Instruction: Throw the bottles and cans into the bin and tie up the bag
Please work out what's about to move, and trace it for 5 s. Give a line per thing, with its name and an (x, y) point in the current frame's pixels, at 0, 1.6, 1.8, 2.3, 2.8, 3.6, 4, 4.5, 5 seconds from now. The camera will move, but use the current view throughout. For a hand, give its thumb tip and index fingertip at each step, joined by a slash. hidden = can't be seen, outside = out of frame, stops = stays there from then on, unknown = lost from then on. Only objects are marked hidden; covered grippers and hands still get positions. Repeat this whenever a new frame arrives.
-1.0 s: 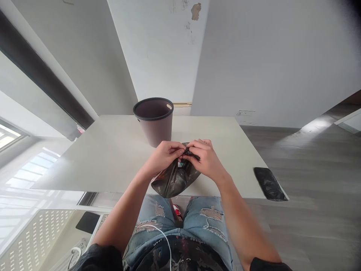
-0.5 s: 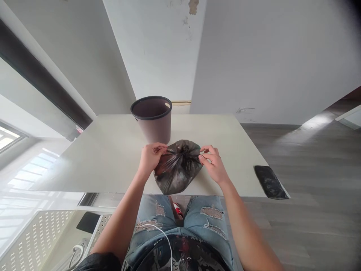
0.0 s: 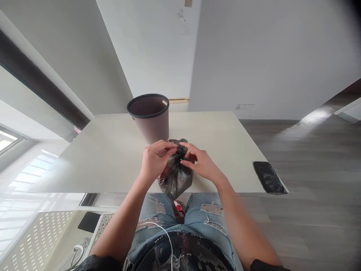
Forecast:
filled black trash bag: (177, 172) hidden (247, 149) (237, 153) (240, 155) stops
empty black bin liner: (269, 178) (225, 161) (192, 156) (178, 165) (169, 169) (166, 206) (169, 227) outside outside
left hand: (175, 148)/(177, 147) (210, 163)/(212, 163) (184, 154)/(183, 159) (170, 161)/(172, 164) (164, 163)/(166, 170) (163, 177)/(166, 181) (146, 186)/(145, 178) (142, 182)/(145, 177) (151, 189)/(155, 175)

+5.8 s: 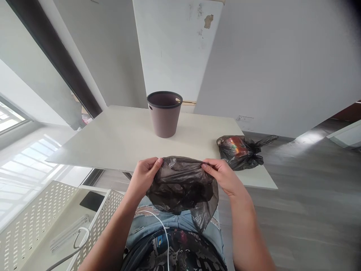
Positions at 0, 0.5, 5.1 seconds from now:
empty black bin liner: (183, 187) (174, 173) (169, 149)
left hand: (164, 159)/(158, 174) (186, 173)/(181, 172) (144, 161)/(143, 148)
right hand: (201, 164)/(198, 169) (183, 171)/(189, 171) (170, 131)/(171, 134)

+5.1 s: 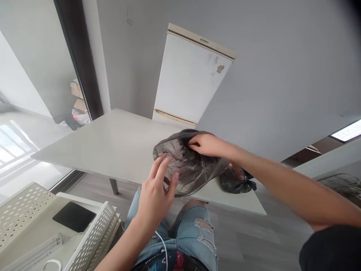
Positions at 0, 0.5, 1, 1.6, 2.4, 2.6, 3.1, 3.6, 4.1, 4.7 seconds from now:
filled black trash bag: (235, 181) (235, 181) (235, 181) (235, 181) (235, 181) (235, 181) (235, 181) (226, 171) (197, 150) (191, 147)
empty black bin liner: (189, 163) (197, 150) (191, 152) (196, 152) (220, 128) (228, 133) (234, 136) stops
mauve plastic waste bin: (182, 167) (193, 159) (185, 159) (186, 158) (217, 139) (223, 143) (227, 144) stops
right hand: (190, 147)/(191, 150) (201, 120)/(194, 127) unknown

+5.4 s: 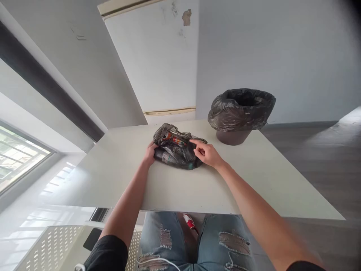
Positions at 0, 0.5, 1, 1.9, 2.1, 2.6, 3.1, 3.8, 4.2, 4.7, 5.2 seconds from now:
filled black trash bag: (177, 148) (167, 151) (166, 156) (169, 151) (167, 154) (159, 156) (159, 156) (171, 154) (177, 152) (179, 153) (178, 156)
clear bottle with teal cap: hidden hidden (180, 153) (185, 148) (187, 149) (202, 140) (152, 131) (105, 143) stops
clear bottle with teal cap: hidden hidden (157, 162) (157, 162) (157, 162) (157, 162) (157, 162) hidden hidden (171, 158) (182, 147)
left hand: (159, 146)/(159, 144) (157, 144)/(158, 140) (155, 143)/(156, 137) (156, 147)/(158, 138) (156, 148)/(158, 139) (147, 143)/(149, 137) (159, 144)/(150, 137) (115, 141)/(102, 140) (173, 166)/(178, 164) (171, 169)/(175, 169) (171, 168)/(170, 172)
right hand: (194, 151)/(188, 146) (194, 152)/(195, 154) (197, 170)/(188, 168) (198, 154)/(198, 148) (198, 153)/(200, 149) (225, 131)/(222, 127) (198, 145)/(194, 143) (189, 163)/(191, 161) (190, 168)/(189, 162) (191, 158)/(187, 152) (204, 138)/(205, 139)

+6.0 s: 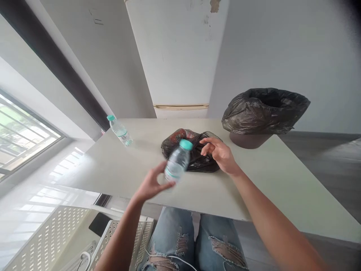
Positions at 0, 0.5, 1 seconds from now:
clear bottle with teal cap: (178, 162) (110, 143) hidden
left hand: (173, 180)/(171, 163) (123, 151)/(108, 147) unknown
right hand: (212, 155)/(205, 142) (205, 148)/(205, 153) (209, 146)/(203, 140)

